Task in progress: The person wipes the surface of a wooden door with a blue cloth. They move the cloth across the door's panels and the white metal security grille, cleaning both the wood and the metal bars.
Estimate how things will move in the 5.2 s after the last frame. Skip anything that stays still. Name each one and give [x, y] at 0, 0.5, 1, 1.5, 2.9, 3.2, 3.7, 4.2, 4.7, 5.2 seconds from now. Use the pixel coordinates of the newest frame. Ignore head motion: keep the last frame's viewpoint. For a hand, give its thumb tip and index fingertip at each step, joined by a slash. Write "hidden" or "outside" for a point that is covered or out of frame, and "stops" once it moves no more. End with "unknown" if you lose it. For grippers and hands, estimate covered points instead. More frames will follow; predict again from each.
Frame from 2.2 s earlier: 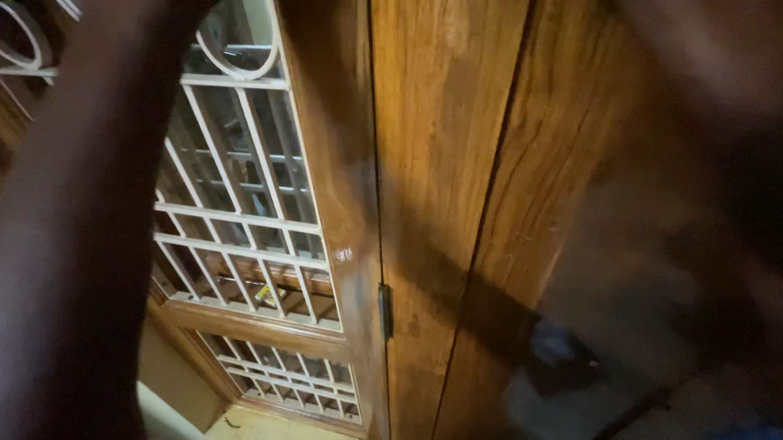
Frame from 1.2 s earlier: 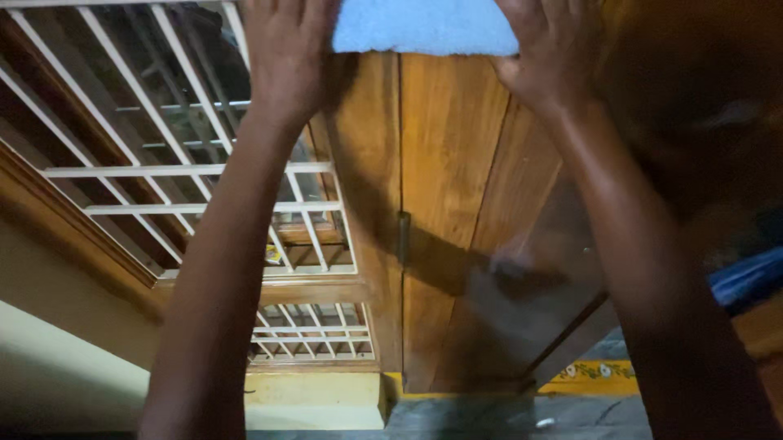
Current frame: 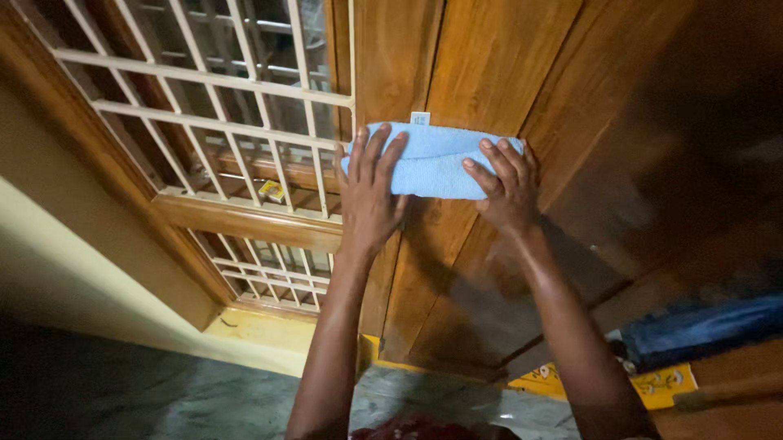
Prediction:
light blue cloth: [434, 161] [457, 67] [406, 202] [394, 245] [418, 231] [392, 260] [258, 245] [261, 251] [188, 238] [229, 242]
left hand: [404, 195]/[399, 140] [369, 77]/[412, 21] [355, 212]/[372, 178] [352, 245]/[367, 224] [388, 238]/[388, 211] [358, 257]/[370, 240] [234, 260]/[230, 231] [225, 267]/[225, 231] [150, 260]/[155, 220] [200, 257]/[202, 222]
right hand: [475, 170]/[466, 162] [500, 103]/[506, 65] [433, 213]/[437, 208] [431, 249]/[421, 246] [446, 242]/[451, 232] [425, 271]/[417, 262] [305, 272]/[282, 251] [295, 273]/[282, 252] [227, 262]/[205, 238] [246, 289]/[248, 245]

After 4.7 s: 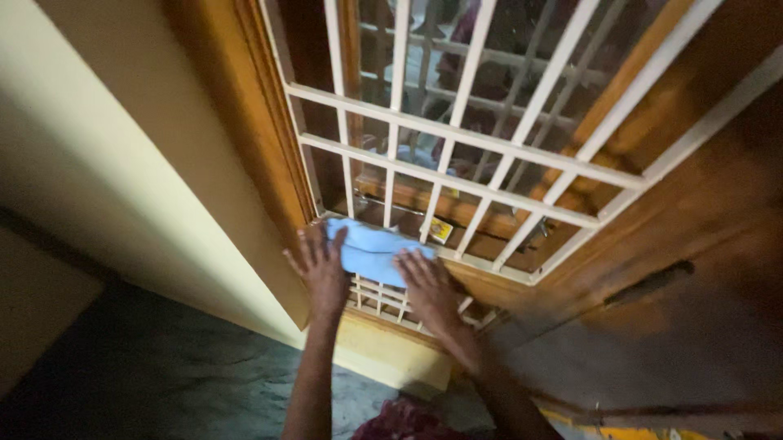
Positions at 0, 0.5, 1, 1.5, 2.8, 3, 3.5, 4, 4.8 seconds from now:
light blue cloth: [373, 253] [416, 263] [442, 218] [591, 201] [495, 169] [421, 144] [501, 196] [453, 199] [522, 227]
left hand: [329, 270]/[341, 229] [382, 274]/[396, 240] [397, 214]/[410, 207] [528, 206]/[586, 183] [423, 165]/[484, 144] [364, 169]/[393, 114] [460, 229]/[470, 165] [389, 203]/[426, 184] [466, 255]/[510, 196]
right hand: [410, 284]/[396, 257] [426, 315]/[440, 271] [493, 254]/[478, 243] [632, 236]/[637, 212] [526, 211]/[531, 170] [448, 180]/[437, 144] [526, 212]/[523, 197] [491, 217]/[488, 192] [557, 254]/[555, 232]

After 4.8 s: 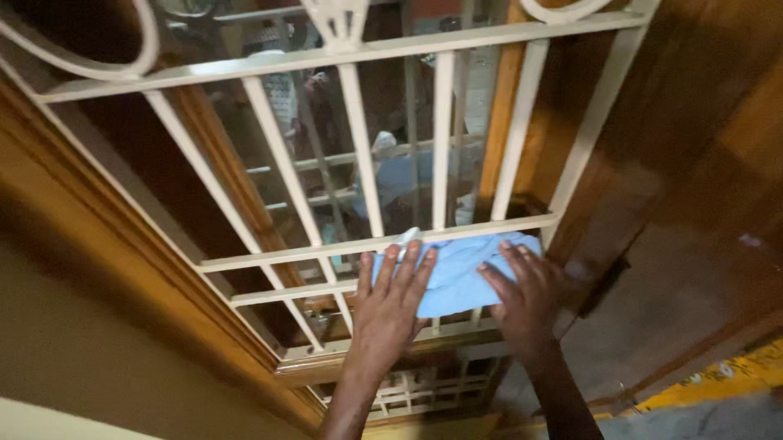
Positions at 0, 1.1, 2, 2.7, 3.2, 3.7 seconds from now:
light blue cloth: [455, 273] [372, 283] [602, 195] [737, 100] outside outside
left hand: [422, 322]/[427, 253] [329, 313]/[337, 259] [556, 239]/[609, 182] [644, 145]/[781, 68] outside [780, 42]/outside
right hand: [500, 281]/[484, 265] [412, 277]/[393, 269] [623, 214]/[662, 195] [751, 133]/outside unknown

